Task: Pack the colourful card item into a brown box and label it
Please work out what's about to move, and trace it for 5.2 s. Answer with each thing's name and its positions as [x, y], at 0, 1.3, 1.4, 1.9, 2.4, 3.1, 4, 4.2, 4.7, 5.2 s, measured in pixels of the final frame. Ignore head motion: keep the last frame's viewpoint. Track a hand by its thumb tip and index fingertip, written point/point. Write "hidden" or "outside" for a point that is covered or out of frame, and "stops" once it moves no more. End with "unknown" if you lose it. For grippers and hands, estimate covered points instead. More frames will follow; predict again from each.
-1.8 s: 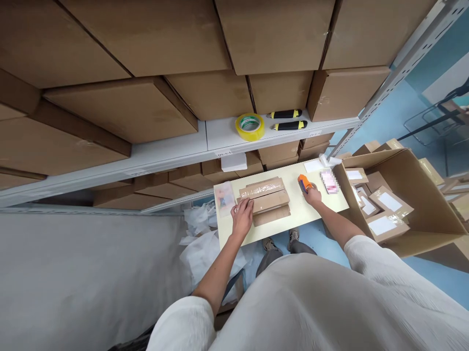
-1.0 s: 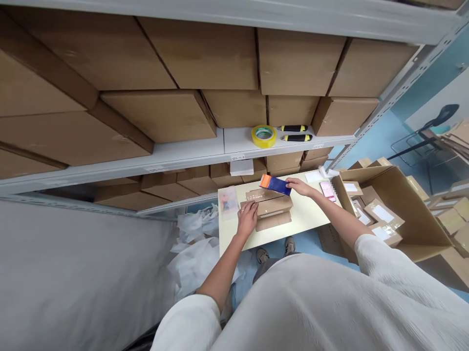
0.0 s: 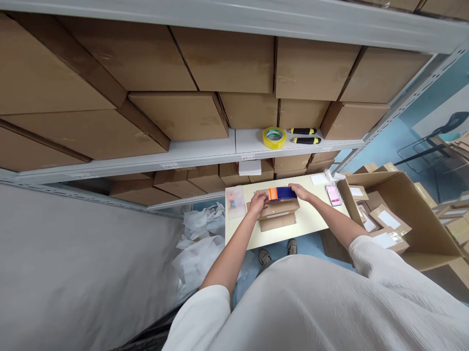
orange and blue tape dispenser: [283, 193] [285, 194] [285, 195] [283, 195] [284, 195] [284, 195] [313, 191] [316, 191] [312, 191] [304, 191]
left hand: [267, 196]/[265, 193] [244, 203]/[235, 200] [243, 204]/[235, 201] [247, 207]/[241, 203] [256, 206]/[251, 203] [273, 217]/[269, 189] stops
right hand: [290, 188]/[292, 191] [295, 200]/[293, 193] [295, 200]/[293, 193] [295, 199]/[292, 193] [295, 199]/[292, 193] [295, 198]/[291, 192] [326, 194]/[319, 190] [328, 195]/[323, 190] [324, 193]/[318, 188] [310, 195]/[308, 187]

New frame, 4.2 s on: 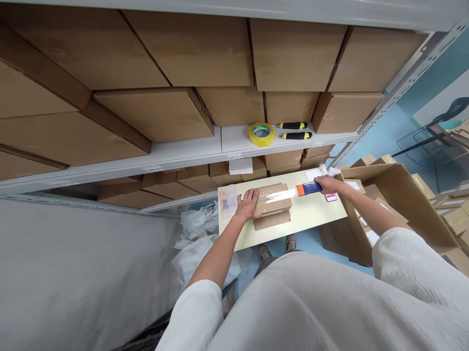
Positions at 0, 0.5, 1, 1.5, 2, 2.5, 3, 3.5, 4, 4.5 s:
orange and blue tape dispenser: [309, 188] [306, 188] [297, 189] [302, 190] [309, 194] stops
right hand: [322, 191]/[316, 187] [318, 189]/[312, 185] [304, 192]/[301, 184] [306, 195]/[307, 189] [312, 201]/[310, 196] [298, 193]/[298, 189] [277, 209]/[275, 194] [285, 184]/[289, 177] [291, 192]/[292, 187] [287, 187]/[289, 184]

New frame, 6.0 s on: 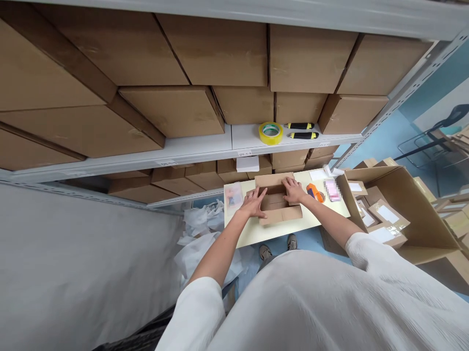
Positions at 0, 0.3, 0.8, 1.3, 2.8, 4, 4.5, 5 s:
colourful card in clear packet: [234, 197] [234, 197] [234, 197] [233, 196] [225, 187] [277, 201] [277, 201] hidden
left hand: [264, 218]/[266, 190] [265, 216]/[266, 189] [266, 217]/[266, 190] [234, 198]/[232, 193] [227, 192]/[224, 193] [243, 190]/[242, 187] [252, 210]/[259, 200] [259, 207]/[255, 196]
right hand: [284, 197]/[281, 180] [296, 192]/[288, 180] [288, 208]/[283, 186] [292, 210]/[283, 186] [290, 210]/[283, 184] [297, 190]/[299, 176] [296, 193]/[296, 184] [296, 190]/[291, 184]

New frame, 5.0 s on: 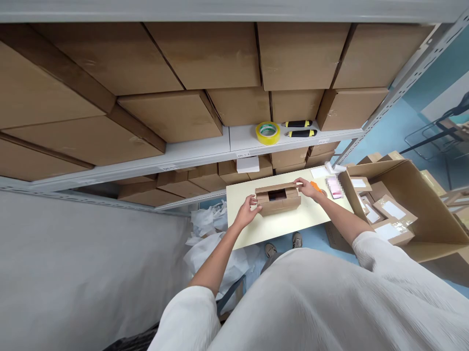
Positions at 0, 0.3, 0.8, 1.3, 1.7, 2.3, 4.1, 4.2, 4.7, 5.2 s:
orange and blue tape dispenser: [319, 189] [319, 189] [314, 189] [314, 190] [308, 178] [283, 189] stops
right hand: [297, 188]/[292, 182] [295, 187]/[293, 188] [312, 193]/[312, 194] [316, 198]/[315, 196] [316, 182]/[315, 183] [290, 185]/[293, 187] [297, 194]/[293, 189] [297, 194]/[293, 188] [293, 194]/[288, 189] [292, 194]/[287, 189]

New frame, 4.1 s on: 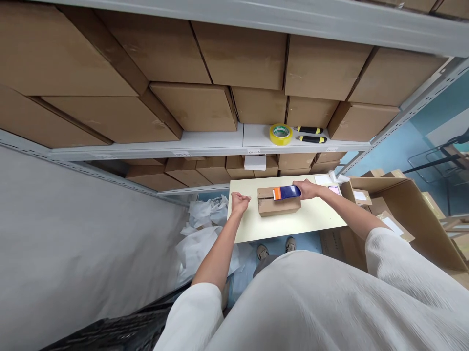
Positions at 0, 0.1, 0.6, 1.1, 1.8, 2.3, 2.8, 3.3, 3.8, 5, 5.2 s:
orange and blue tape dispenser: [287, 192] [287, 192] [284, 192] [284, 193] [284, 193] [286, 192] [285, 192] [315, 192] [313, 194] [304, 194] [305, 198]
right hand: [300, 197]/[297, 191] [300, 196]/[296, 190] [296, 196]/[291, 191] [295, 196]/[291, 191] [295, 197]/[290, 191] [298, 198]/[293, 192] [297, 198]/[293, 191] [330, 198]/[323, 192] [328, 198]/[321, 193] [316, 198]/[312, 193] [315, 202]/[310, 195]

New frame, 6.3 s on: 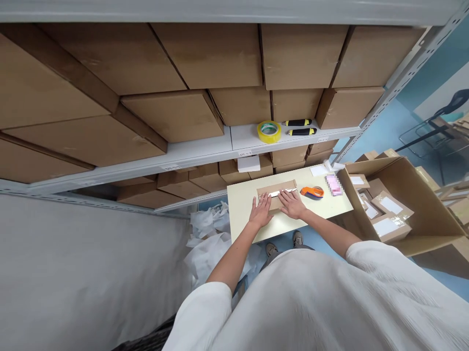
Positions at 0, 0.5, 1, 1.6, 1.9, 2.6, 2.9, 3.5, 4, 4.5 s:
white label: [318, 170] [318, 170] [318, 170] [318, 170] [317, 168] [319, 161] [316, 160] [316, 163] [316, 162] [317, 158]
left hand: [273, 214]/[273, 194] [275, 213]/[271, 195] [288, 196]/[288, 189] [317, 181]/[316, 176] [318, 181]/[317, 176] [318, 165]/[318, 160] [316, 166]/[317, 160] stops
right hand: [278, 208]/[276, 195] [282, 205]/[282, 193] [313, 186]/[309, 184] [328, 171]/[325, 170] [326, 172]/[324, 170] [322, 163]/[321, 159] [319, 163]/[317, 161] [319, 164]/[317, 160] [319, 165]/[318, 162] [317, 161]/[317, 154]

